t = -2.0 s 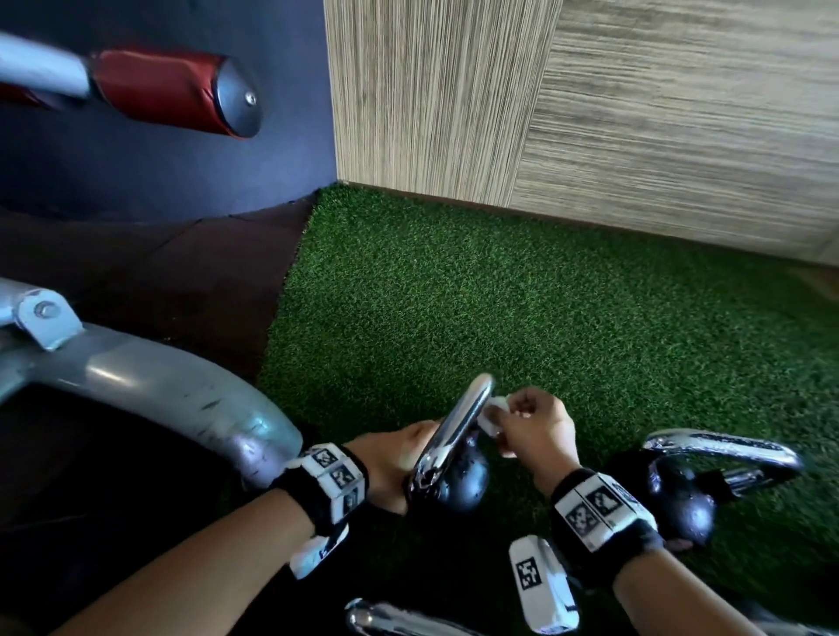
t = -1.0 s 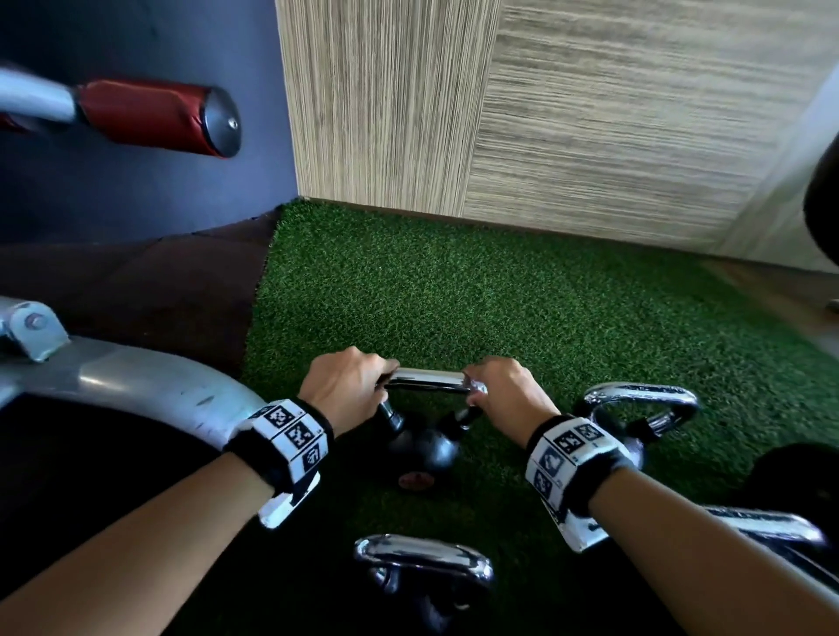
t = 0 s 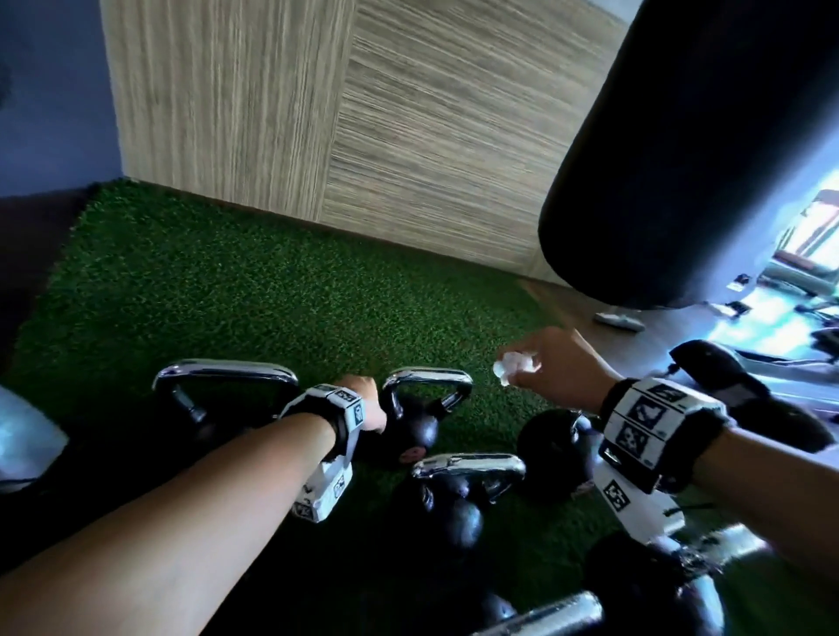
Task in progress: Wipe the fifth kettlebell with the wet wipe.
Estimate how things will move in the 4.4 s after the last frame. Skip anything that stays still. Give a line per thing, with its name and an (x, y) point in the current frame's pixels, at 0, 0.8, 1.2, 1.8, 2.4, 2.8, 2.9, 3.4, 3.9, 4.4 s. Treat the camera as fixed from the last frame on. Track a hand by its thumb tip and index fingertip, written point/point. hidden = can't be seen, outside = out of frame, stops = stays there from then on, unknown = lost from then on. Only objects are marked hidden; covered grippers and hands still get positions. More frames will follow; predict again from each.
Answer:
white wet wipe: (513, 367) (456, 356) (445, 368) (454, 374) (475, 391) (463, 408) (454, 412) (483, 389) (464, 360) (451, 351)
black kettlebell with chrome handle: (414, 417) (414, 417) (420, 416) (422, 414) (425, 413) (423, 414) (421, 414) (449, 417) stops
left hand: (383, 426)/(364, 408) (388, 430)/(367, 419) (400, 426)/(377, 420) (421, 431)/(385, 408) (418, 432)/(383, 409) (423, 430)/(375, 410) (414, 429)/(367, 411) (386, 402)/(378, 401) (477, 341)/(462, 349) (462, 354)/(451, 339)
right hand: (510, 374)/(504, 369) (461, 359)/(458, 343) (448, 363)/(441, 354) (461, 371)/(455, 359) (475, 390)/(478, 387) (466, 414)/(463, 406) (460, 422)/(455, 411) (490, 400)/(481, 388) (465, 363)/(469, 310) (465, 401)/(469, 310)

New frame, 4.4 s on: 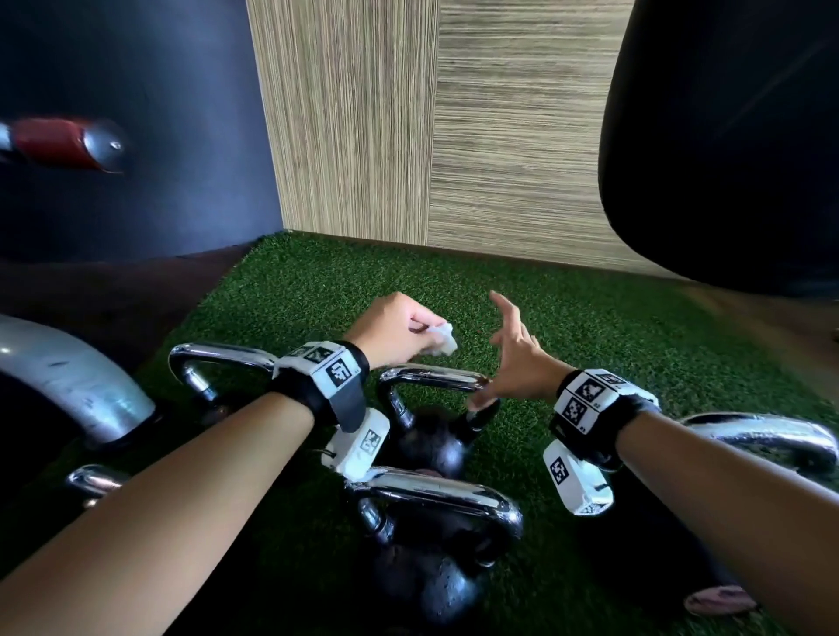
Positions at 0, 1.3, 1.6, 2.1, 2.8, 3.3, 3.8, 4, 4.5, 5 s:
white wet wipe: (442, 340) (372, 385) (381, 415) (394, 395) (431, 383) (434, 385) (426, 404) (420, 427) (418, 415) (428, 353)
left hand: (452, 343)/(447, 326) (368, 380)/(372, 370) (386, 407)/(393, 409) (407, 384)/(389, 401) (435, 375)/(431, 382) (434, 375)/(437, 372) (425, 404)/(430, 397) (427, 432)/(429, 421) (423, 423)/(419, 409) (427, 370)/(422, 325)
right hand: (465, 409)/(486, 293) (453, 447)/(463, 431) (455, 447)/(461, 418) (501, 455)/(488, 451) (438, 425)/(450, 437) (443, 427)/(450, 431) (442, 426)/(454, 439) (443, 429)/(450, 441) (459, 401)/(461, 412) (439, 348)/(434, 351)

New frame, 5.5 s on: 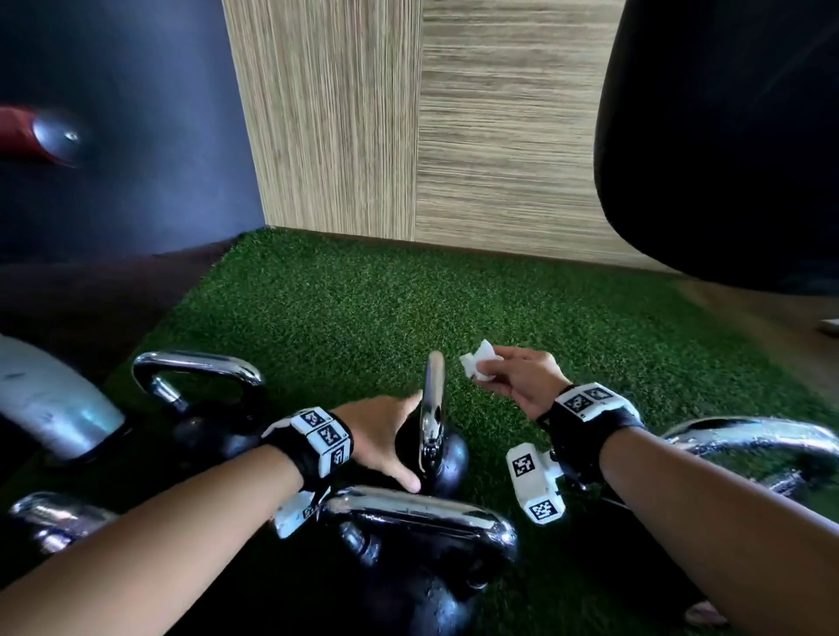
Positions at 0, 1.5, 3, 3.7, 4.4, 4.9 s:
white wet wipe: (480, 361) (452, 357) (440, 420) (435, 420) (445, 377) (450, 367)
left hand: (420, 493)/(431, 411) (438, 479)/(439, 431) (434, 470)/(440, 432) (437, 485)/(449, 432) (438, 489)/(432, 435) (443, 490)/(436, 425)
right hand: (479, 371)/(485, 354) (457, 354)/(452, 354) (433, 415)/(421, 411) (436, 424)/(421, 421) (437, 391)/(447, 381) (448, 378)/(450, 369)

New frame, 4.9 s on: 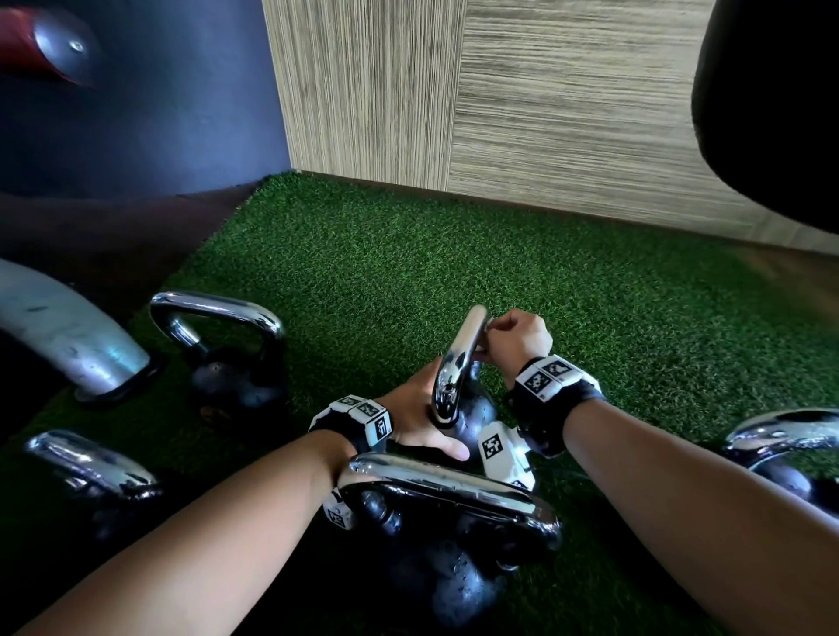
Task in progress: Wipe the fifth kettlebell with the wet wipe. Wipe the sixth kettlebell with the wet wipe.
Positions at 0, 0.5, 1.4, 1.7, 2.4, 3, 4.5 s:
white wet wipe: (486, 328) (488, 351) hidden hidden (522, 429) (485, 490) (567, 555)
black kettlebell with chrome handle: (446, 543) (446, 543) (446, 543) (446, 543) (446, 543) (446, 545) (435, 570)
left hand: (470, 458)/(466, 388) (452, 440)/(452, 370) (424, 383)/(442, 337) (408, 351)/(451, 316) (362, 577)/(393, 498) (412, 606)/(419, 488) (407, 585)/(409, 508)
right hand: (483, 340)/(486, 330) (488, 355)/(494, 343) (507, 337)/(500, 334) (515, 353)/(509, 351) (533, 467)/(505, 408) (481, 513)/(468, 468) (581, 553)/(576, 575)

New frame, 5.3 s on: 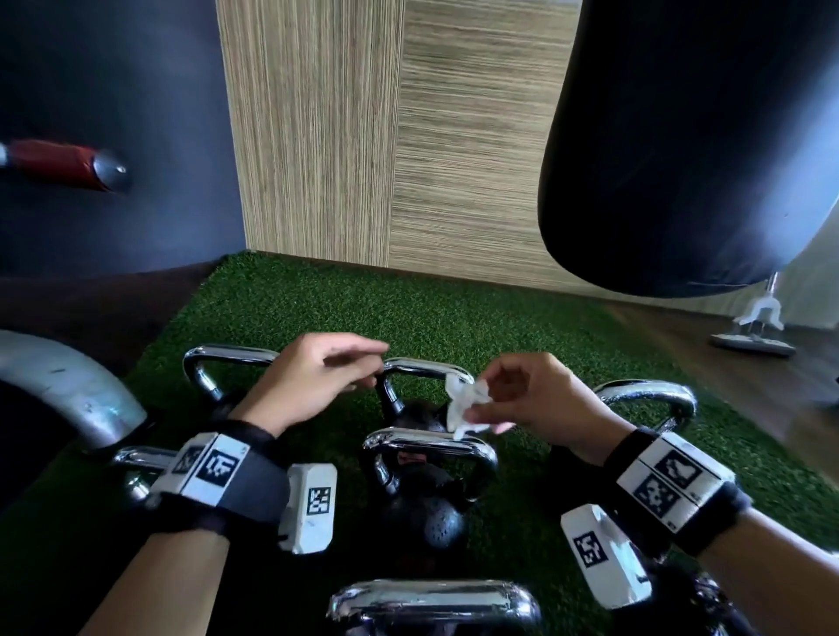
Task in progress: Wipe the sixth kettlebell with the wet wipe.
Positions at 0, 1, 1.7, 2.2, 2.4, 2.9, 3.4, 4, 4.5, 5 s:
white wet wipe: (465, 404) (435, 428) (375, 429) (363, 479) (362, 479) (394, 440) (413, 436) (424, 415) (417, 457) (416, 513)
left hand: (384, 365)/(392, 351) (440, 427)/(445, 420) (374, 432)/(379, 418) (361, 479)/(370, 466) (373, 486)/(377, 486) (399, 436)/(393, 439) (417, 433)/(418, 431) (419, 418)/(422, 403) (413, 453)/(410, 447) (421, 521)/(420, 506)
right hand: (467, 422)/(484, 403) (487, 514)/(482, 474) (450, 509)/(457, 479) (449, 511)/(454, 481) (457, 514)/(458, 484) (489, 528)/(469, 528) (416, 501)/(424, 464) stops

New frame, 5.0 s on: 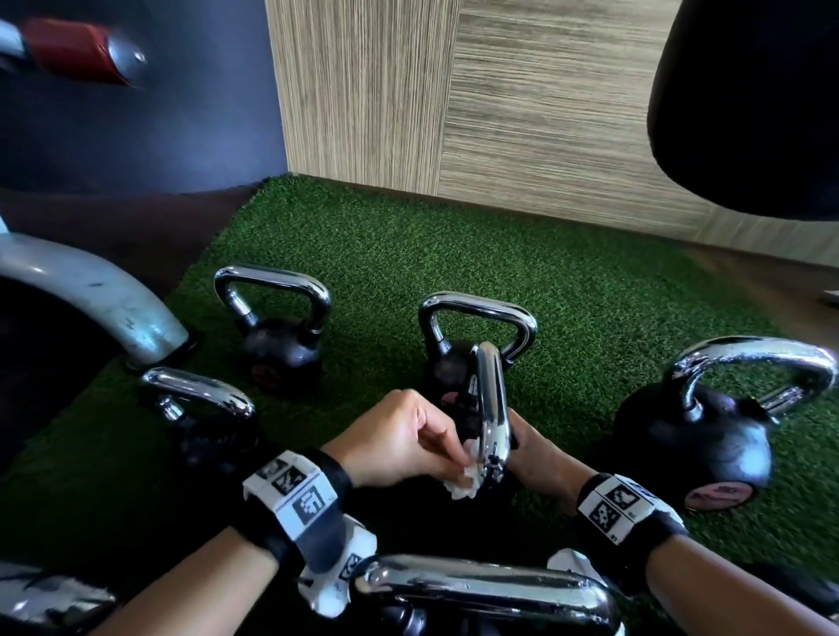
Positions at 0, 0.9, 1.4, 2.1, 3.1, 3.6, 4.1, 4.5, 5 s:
white wet wipe: (464, 472) (467, 336) (503, 377) (542, 402) (503, 380) (502, 350) (468, 367) (453, 375) (469, 415)
black kettlebell with chrome handle: (482, 443) (480, 452) (480, 452) (478, 436) (476, 431) (472, 423) stops
left hand: (469, 481)/(469, 465) (456, 341)/(428, 314) (451, 404)/(457, 356) (478, 483)/(476, 423) (484, 496)/(475, 393) (481, 479)/(478, 392) (468, 462)/(471, 388) (463, 450)/(467, 385) (472, 462)/(467, 405)
right hand: (463, 456)/(473, 412) (471, 366)/(473, 316) (512, 382)/(514, 368) (547, 405)/(551, 396) (495, 387)/(498, 382) (506, 355)/(504, 339) (478, 369)/(479, 356) (454, 387)/(464, 370) (464, 415)/(461, 403)

